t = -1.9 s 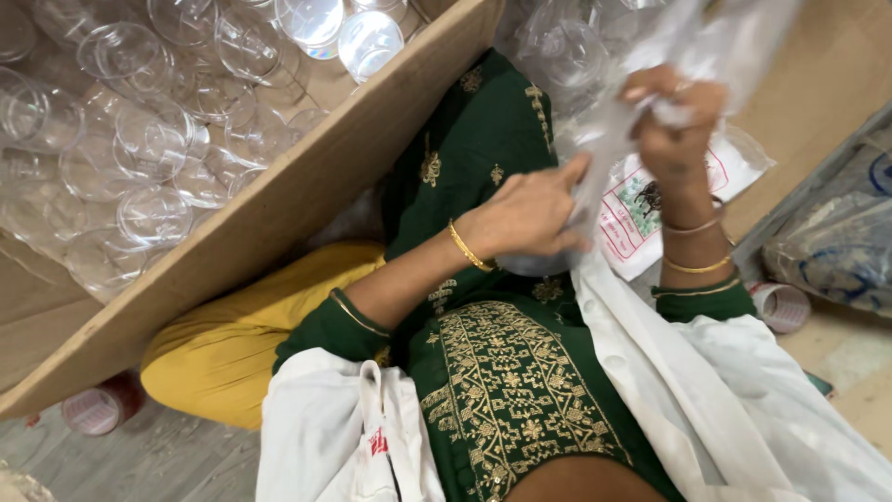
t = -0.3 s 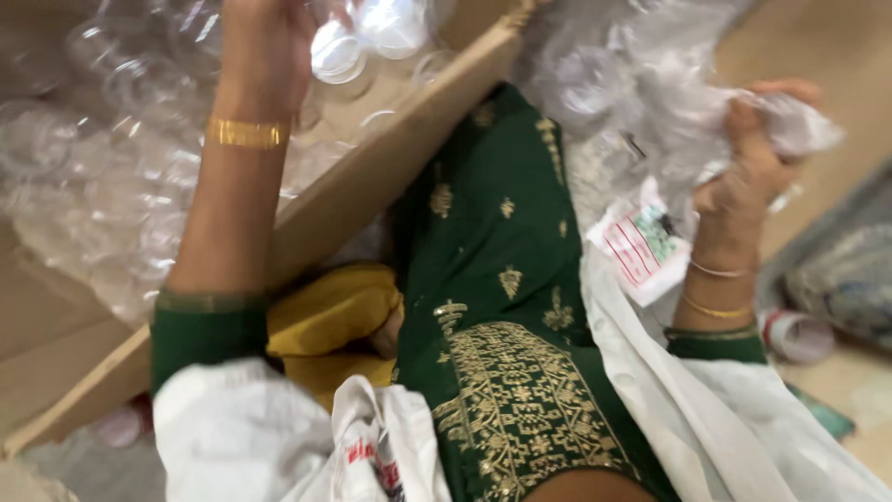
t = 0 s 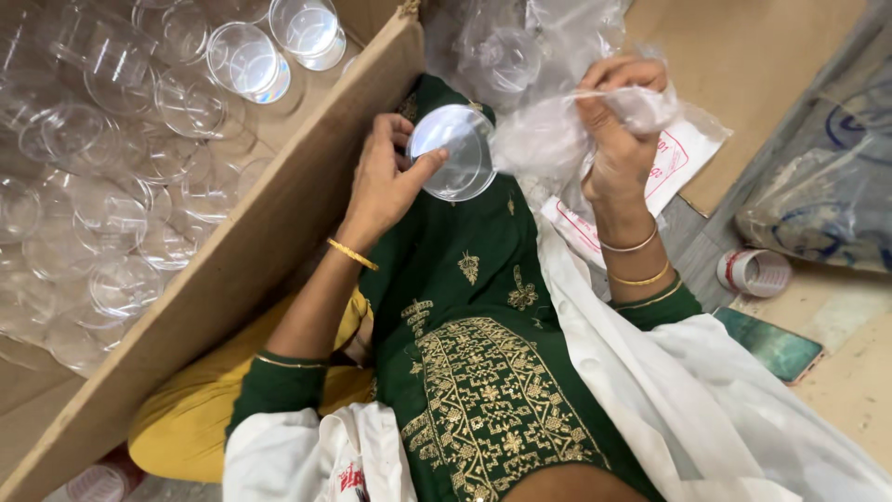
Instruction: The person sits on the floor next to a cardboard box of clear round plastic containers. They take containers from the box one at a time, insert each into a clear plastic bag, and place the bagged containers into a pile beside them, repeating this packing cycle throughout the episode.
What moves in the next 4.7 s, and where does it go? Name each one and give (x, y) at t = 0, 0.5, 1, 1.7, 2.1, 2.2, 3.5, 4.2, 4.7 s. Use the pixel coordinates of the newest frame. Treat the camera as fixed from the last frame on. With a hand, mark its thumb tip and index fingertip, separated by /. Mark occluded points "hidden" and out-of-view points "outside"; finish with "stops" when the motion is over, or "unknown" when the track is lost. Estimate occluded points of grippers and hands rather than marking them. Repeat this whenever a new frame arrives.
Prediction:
clear round plastic container: (453, 152) (450, 154) (450, 154) (479, 168) (499, 221) (505, 222) (517, 182) outside hidden
clear plastic bag: (578, 123) (539, 192) (499, 224) (500, 183) (519, 202) (526, 200) (564, 139) outside hidden
clear round plastic container: hidden hidden hidden hidden hidden hidden hidden (259, 173) (159, 99)
left hand: (444, 156)/(410, 122) (520, 209)/(512, 202) (416, 205)/(407, 187) (444, 183)/(426, 130) (468, 218)/(491, 152) (477, 238)/(501, 160) (530, 230)/(543, 183) (265, 197)/(250, 151) (206, 112)/(138, 55)
right hand: (590, 99)/(612, 95) (549, 143)/(537, 160) (533, 186)/(555, 187) (543, 141)/(516, 119) (533, 125)/(532, 130) (535, 124)/(536, 128) (639, 21)/(638, 35) outside (640, 13)/outside

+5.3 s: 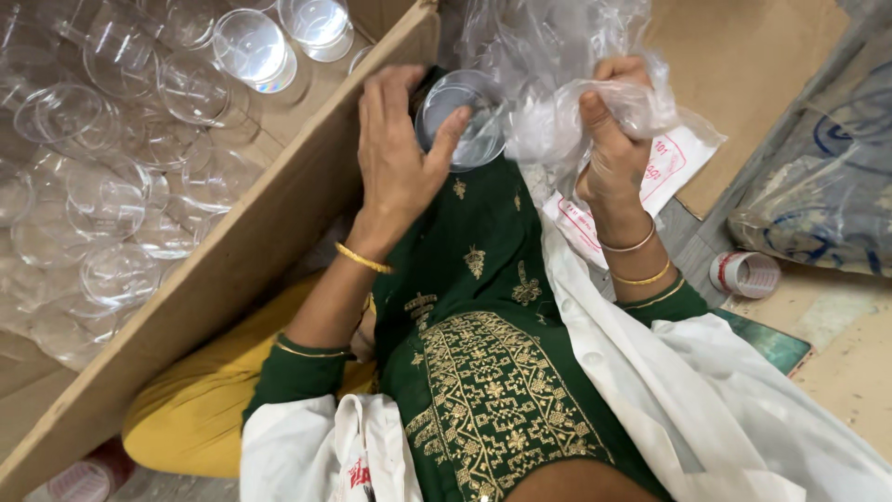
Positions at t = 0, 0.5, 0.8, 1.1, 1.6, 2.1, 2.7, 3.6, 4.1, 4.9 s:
clear round plastic container: (463, 120) (454, 97) (454, 97) (454, 97) (454, 97) (454, 97) (454, 97) (539, 185) (521, 150) (377, 70)
clear plastic bag: (578, 119) (530, 134) (525, 132) (527, 129) (518, 135) (521, 139) (498, 192) (555, 166) (545, 132) (482, 92)
left hand: (469, 121)/(422, 76) (502, 119)/(496, 133) (490, 110)/(483, 136) (501, 118)/(498, 117) (481, 104)/(484, 120) (497, 124)/(500, 128) (425, 164)/(402, 143) (506, 214)/(546, 136) (491, 189)/(557, 130) (369, 119)/(307, 35)
right hand: (581, 93)/(600, 93) (560, 102)/(559, 100) (570, 90)/(576, 93) (575, 90)/(580, 87) (563, 95)/(542, 97) (557, 96)/(553, 102) (543, 154)/(554, 155) (569, 94)/(570, 103) (547, 107)/(558, 105) (674, 96)/(647, 93)

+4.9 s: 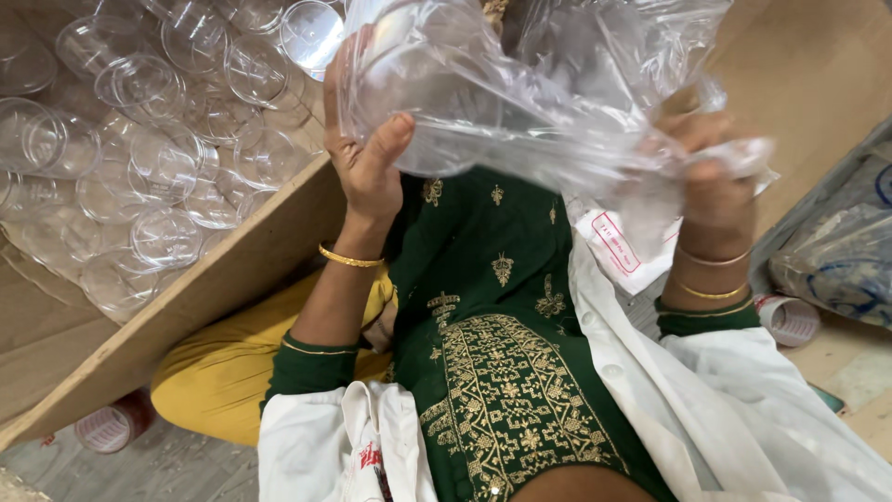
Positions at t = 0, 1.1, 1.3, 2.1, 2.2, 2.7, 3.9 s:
clear round plastic container: (425, 86) outside outside hidden hidden hidden hidden
clear plastic bag: (523, 119) outside outside hidden hidden hidden hidden
clear round plastic container: hidden hidden hidden (229, 136) (201, 80) (504, 112) (545, 90)
clear plastic bag: hidden hidden hidden (581, 97) (589, 107) (623, 148) (551, 173)
left hand: (411, 131)/(365, 47) (305, 75)/(279, 50) (295, 174)/(274, 117) (246, 153)/(217, 95) (237, 105)/(179, 40) (495, 121)/(451, 85) (517, 118)/(508, 83)
right hand: (713, 147)/(687, 140) outside outside (637, 87)/(658, 72) (650, 80)/(662, 74) (673, 113)/(659, 125) (588, 120)/(587, 112)

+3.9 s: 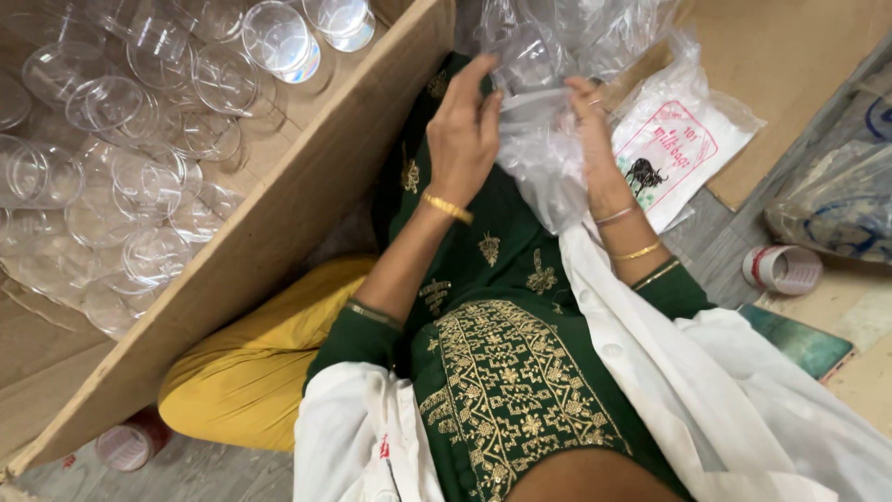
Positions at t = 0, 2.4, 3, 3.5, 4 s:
clear plastic bag: (544, 153) outside hidden hidden hidden
left hand: (501, 102)/(488, 67) (282, 207)/(265, 160) (284, 217)/(279, 205) (304, 197)/(297, 185) (316, 180)/(313, 165)

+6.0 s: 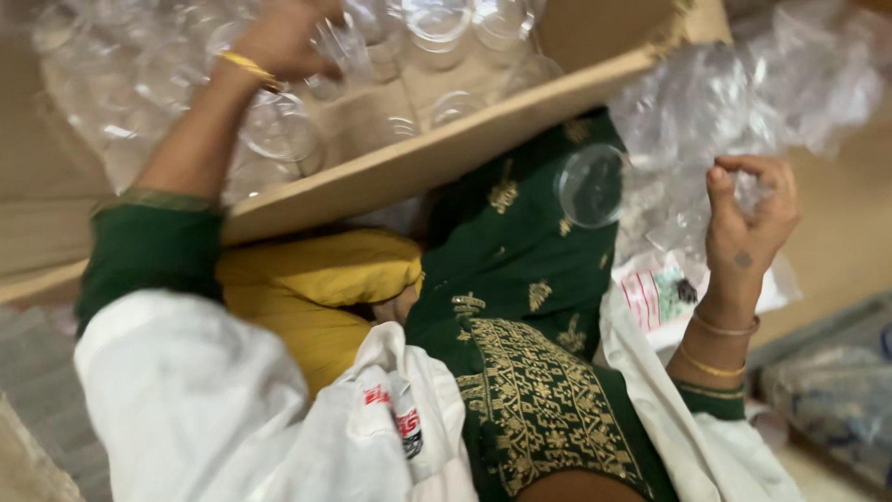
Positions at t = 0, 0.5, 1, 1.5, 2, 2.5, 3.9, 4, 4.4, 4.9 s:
clear round plastic lid: (594, 185) (577, 165) hidden hidden hidden hidden hidden hidden hidden hidden
clear round plastic container: (339, 56) (534, 247) (575, 169) (575, 172) (575, 172) (575, 172) (631, 154) (680, 123) (719, 90) hidden
clear plastic bag: (676, 174) (676, 174) (702, 111) (650, 241) (628, 241) (617, 257) (700, 127) (731, 102) (742, 77) hidden
clear round plastic container: hidden hidden hidden hidden hidden hidden hidden hidden (431, 9) (463, 6)
left hand: (342, 79)/(345, 23) (503, 286)/(529, 243) (566, 214)/(571, 170) (617, 247)/(616, 197) (618, 212)/(605, 199) (569, 234)/(567, 231) unknown
right hand: (711, 174)/(722, 174) (540, 207)/(591, 157) (657, 78)/(706, 39) (645, 209)/(668, 217) (641, 214)/(675, 219) (697, 220)/(665, 228) (888, 73)/(865, 98) (883, 36)/(867, 65) (779, 46)/(775, 22) (781, 126)/(826, 94)

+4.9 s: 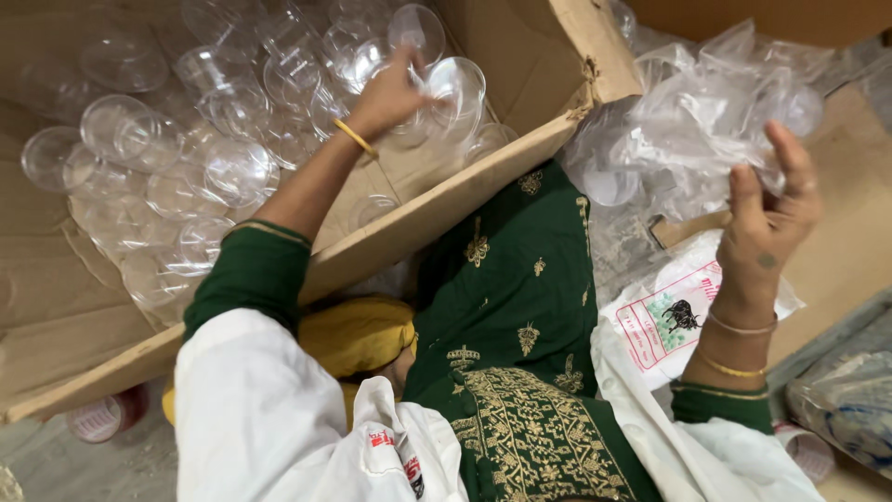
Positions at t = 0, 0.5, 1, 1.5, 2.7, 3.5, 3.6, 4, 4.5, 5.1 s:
clear round plastic container: (425, 98) (548, 227) (547, 262) (547, 262) (547, 262) (570, 238) (578, 253) (625, 275) (699, 125) hidden
clear plastic bag: hidden (714, 214) (630, 243) (603, 290) (613, 290) (576, 275) (579, 279) (654, 244) (705, 119) hidden
left hand: (448, 108)/(422, 72) (548, 218)/(514, 187) (608, 299)/(608, 247) (623, 293)/(614, 281) (585, 313)/(586, 303) (540, 256)/(533, 211) (553, 287)/(562, 232) (575, 268)/(576, 240) (446, 95)/(442, 65) (436, 166)/(442, 125)
right hand: (741, 166)/(775, 132) (805, 245)/(806, 248) (650, 252)/(659, 254) (638, 264)/(649, 272) (694, 249)/(674, 268) (613, 238)/(601, 223) (633, 240)/(621, 235) (799, 181)/(777, 184) (770, 77)/(795, 61) (737, 189)/(791, 167)

